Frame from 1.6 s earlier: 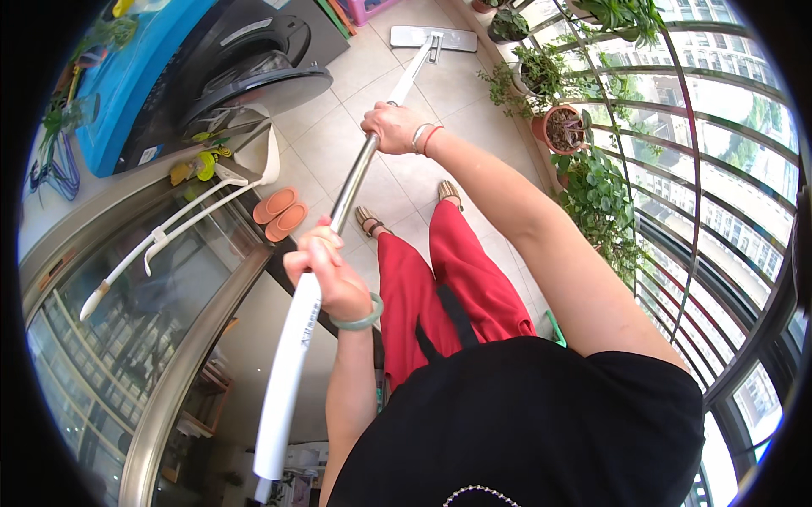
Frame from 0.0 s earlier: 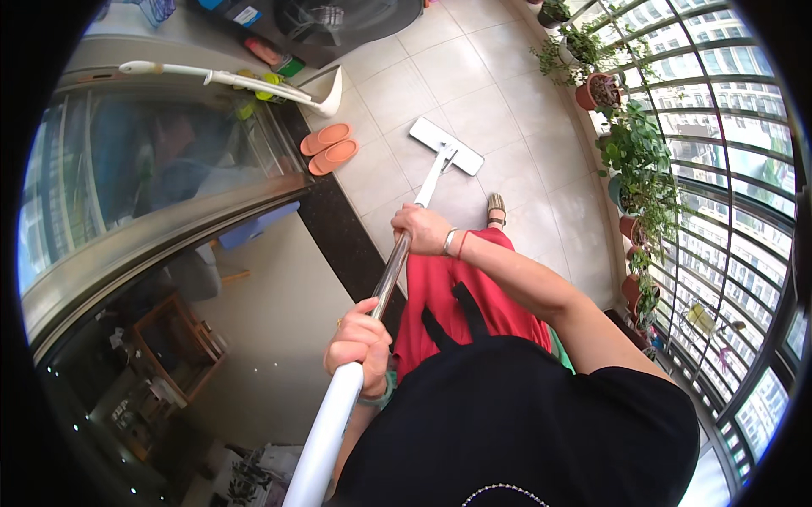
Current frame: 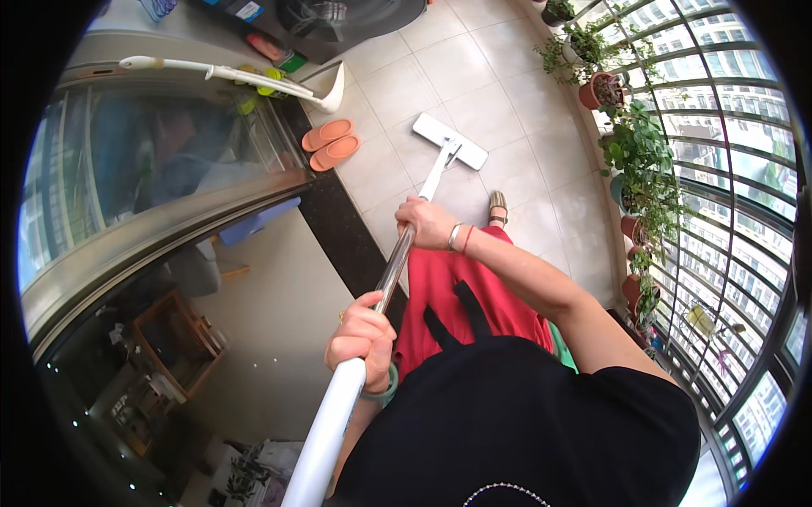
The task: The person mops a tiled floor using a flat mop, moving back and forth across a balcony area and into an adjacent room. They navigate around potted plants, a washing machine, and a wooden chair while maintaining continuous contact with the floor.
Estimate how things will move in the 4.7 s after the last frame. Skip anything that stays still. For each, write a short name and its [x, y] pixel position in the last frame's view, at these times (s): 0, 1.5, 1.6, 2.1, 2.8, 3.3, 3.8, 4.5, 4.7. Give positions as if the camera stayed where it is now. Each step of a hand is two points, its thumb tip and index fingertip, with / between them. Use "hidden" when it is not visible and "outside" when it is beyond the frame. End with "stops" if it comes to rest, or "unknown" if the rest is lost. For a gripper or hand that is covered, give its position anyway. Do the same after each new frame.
white flat mop with metal pole: [401, 251] [413, 291] [429, 289] [529, 189] [395, 324] [500, 196] [404, 322] [432, 204] [394, 290]
left hand: [384, 333]/[373, 348] [402, 388]/[402, 398] [435, 399]/[428, 405] [554, 253]/[548, 266] [389, 418]/[378, 427] [495, 257]/[488, 267] [389, 410]/[383, 422] [413, 266]/[410, 278] [371, 373]/[368, 386]
right hand: [406, 228]/[407, 227] [407, 281]/[416, 275] [415, 275]/[425, 268] [507, 170]/[509, 170] [396, 304]/[401, 301] [492, 175]/[492, 175] [407, 301]/[409, 299] [439, 179]/[438, 180] [397, 261]/[400, 261]

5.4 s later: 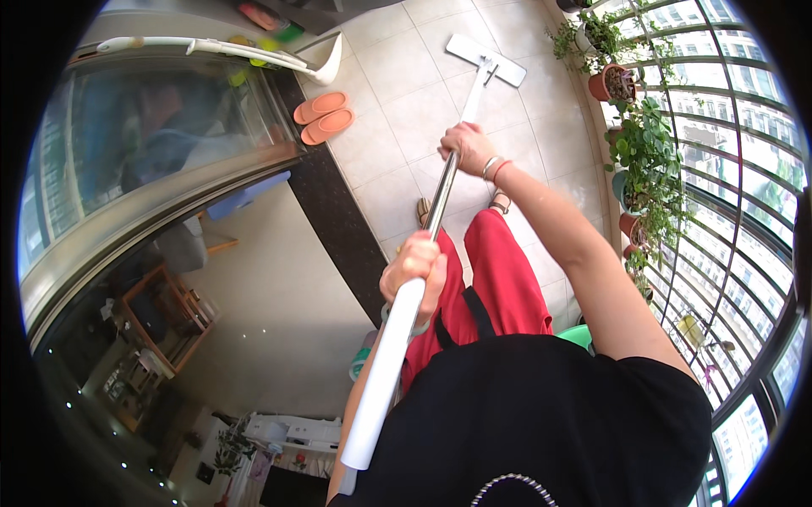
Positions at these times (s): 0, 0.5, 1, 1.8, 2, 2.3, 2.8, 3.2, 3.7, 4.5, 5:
white flat mop with metal pole: [447, 180] [370, 291] [540, 170] [514, 58] [461, 67] [368, 131] [345, 263] [353, 333] [493, 295] [431, 321] [515, 317]
left hand: [436, 259]/[429, 276] [343, 388]/[332, 400] [559, 236]/[544, 236] [533, 63]/[523, 61] [462, 91]/[452, 100] [356, 198]/[348, 218] [329, 357]/[330, 371] [327, 422]/[327, 430] [488, 387]/[475, 390] [447, 430]/[432, 442] [514, 392]/[503, 396]
right hand: [441, 155]/[446, 156] [379, 264]/[384, 263] [527, 143]/[535, 155] [498, 56]/[501, 64] [446, 64]/[448, 69] [368, 120]/[370, 120] [358, 236]/[358, 236] [366, 302]/[368, 298] [486, 254]/[492, 259] [406, 274]/[410, 277] [507, 273]/[510, 278]

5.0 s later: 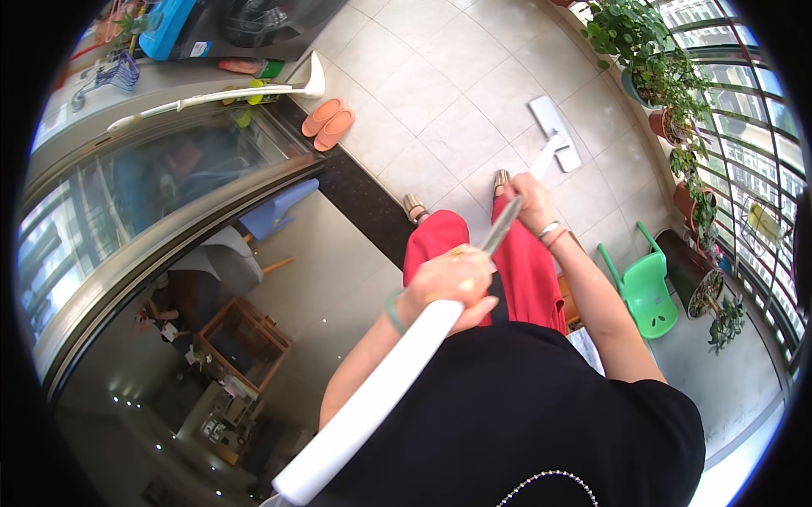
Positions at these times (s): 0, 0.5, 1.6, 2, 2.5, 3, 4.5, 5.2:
white flat mop with metal pole: [504, 222] [400, 241] [455, 269] [299, 257] [298, 264] [402, 205] [380, 317] [254, 257]
left hand: [493, 301]/[471, 304] [352, 304]/[336, 310] [411, 323]/[392, 324] [258, 323]/[242, 326] [266, 341]/[247, 343] [354, 263]/[339, 268] [337, 355]/[322, 353] [207, 313]/[194, 314]
right hand: [503, 188]/[511, 194] [428, 208]/[432, 214] [478, 231]/[483, 239] [332, 215]/[339, 222] [323, 235]/[325, 237] [434, 178]/[436, 180] [412, 284]/[414, 289] [289, 211]/[293, 222]

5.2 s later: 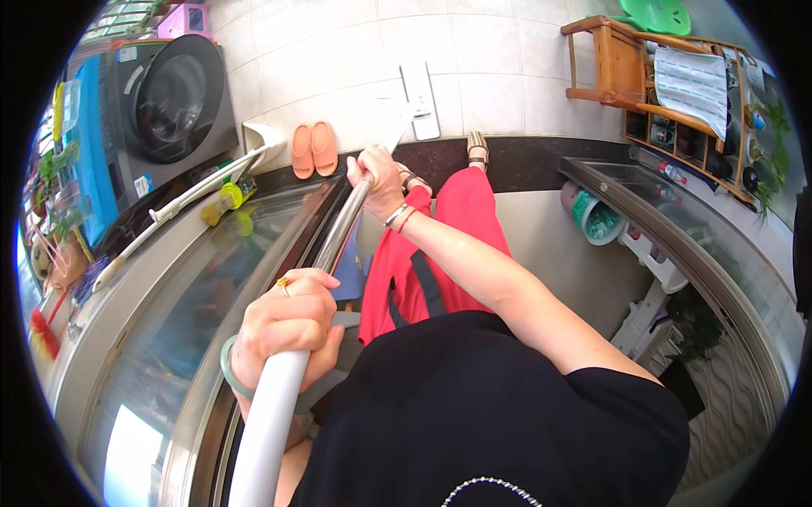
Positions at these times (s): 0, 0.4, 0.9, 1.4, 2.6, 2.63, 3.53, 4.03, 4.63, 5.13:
white flat mop with metal pole: [351, 207] [363, 210] [330, 283] [311, 298] [317, 297] [318, 293] [329, 265] [324, 298] [327, 259] [393, 215]
left hand: [340, 325]/[315, 342] [378, 353]/[360, 355] [333, 439]/[314, 433] [291, 444]/[293, 418] [285, 412]/[295, 412] [284, 409]/[295, 409] [326, 368]/[320, 377] [309, 404]/[310, 409] [322, 366]/[317, 373] [390, 359]/[378, 343]
right hand: [350, 160]/[365, 167] [350, 193]/[371, 179] [331, 256]/[347, 243] [318, 271]/[331, 262] [331, 271]/[334, 269] [331, 270]/[334, 267] [335, 227]/[341, 226] [334, 270]/[337, 269] [340, 229]/[343, 226] [401, 176]/[408, 172]

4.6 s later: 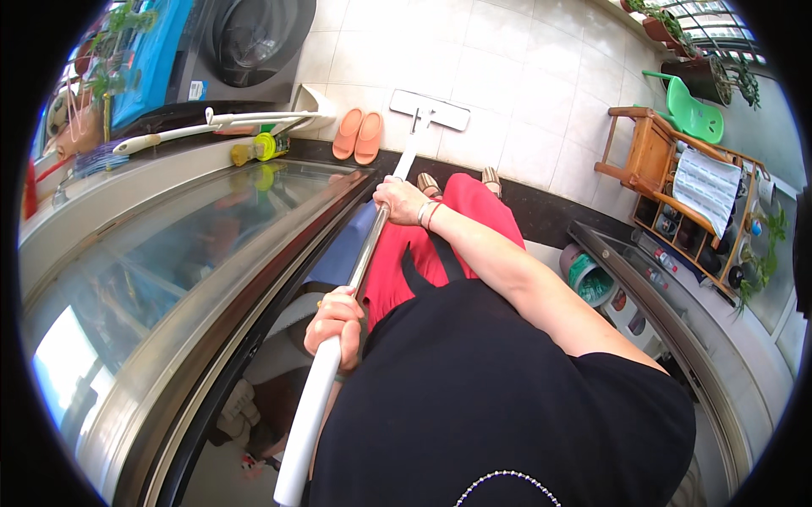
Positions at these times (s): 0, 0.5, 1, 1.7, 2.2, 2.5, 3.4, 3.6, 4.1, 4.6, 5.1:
white flat mop with metal pole: [377, 228] [472, 201] [395, 191] [404, 197] [444, 133] [381, 180] [515, 213] [566, 220] [580, 229] [465, 296] [418, 367]
left hand: [363, 322]/[353, 328] [494, 297]/[469, 289] [351, 258]/[343, 274] [401, 289]/[380, 284] [427, 170]/[420, 179] [348, 248]/[346, 260] [531, 285]/[521, 294] [606, 295]/[594, 299] [599, 276]/[598, 284] [479, 389]/[472, 400] [438, 447]/[427, 437]
right hand: [381, 211]/[384, 209] [463, 179]/[469, 177] [393, 173]/[403, 174] [410, 182]/[416, 181] [446, 122]/[454, 125] [391, 170]/[393, 168] [493, 195]/[493, 192] [535, 192]/[539, 193] [563, 204]/[566, 205] [449, 260]/[448, 260] [406, 328]/[414, 321]

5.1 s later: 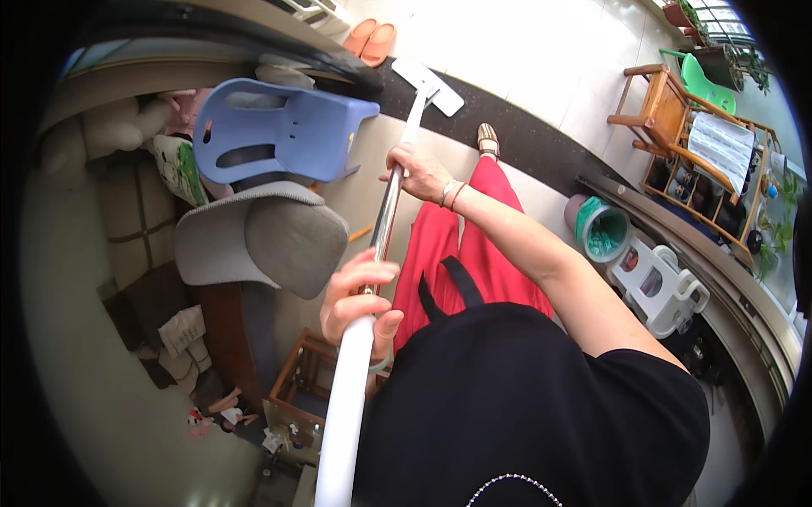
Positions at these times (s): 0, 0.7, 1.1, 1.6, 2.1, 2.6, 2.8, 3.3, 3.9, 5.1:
white flat mop with metal pole: [391, 196] [392, 319] [424, 309] [446, 293] [461, 388] [450, 265] [468, 279] [461, 391] [492, 327] [467, 395]
left hand: [401, 319]/[382, 301] [375, 429]/[374, 427] [432, 401]/[428, 410] [454, 365]/[454, 379] [467, 455]/[469, 459] [456, 338]/[460, 349] [477, 355]/[478, 366] [461, 457]/[458, 465] [489, 407]/[488, 413] [455, 464]/[453, 467]
right hand: [383, 177]/[397, 170] [395, 291]/[398, 288] [423, 269]/[424, 267] [436, 250]/[440, 249] [464, 360]/[463, 357] [447, 221]/[448, 222] [461, 239]/[462, 240] [457, 362]/[458, 360] [486, 292]/[486, 291] [460, 370]/[460, 369]

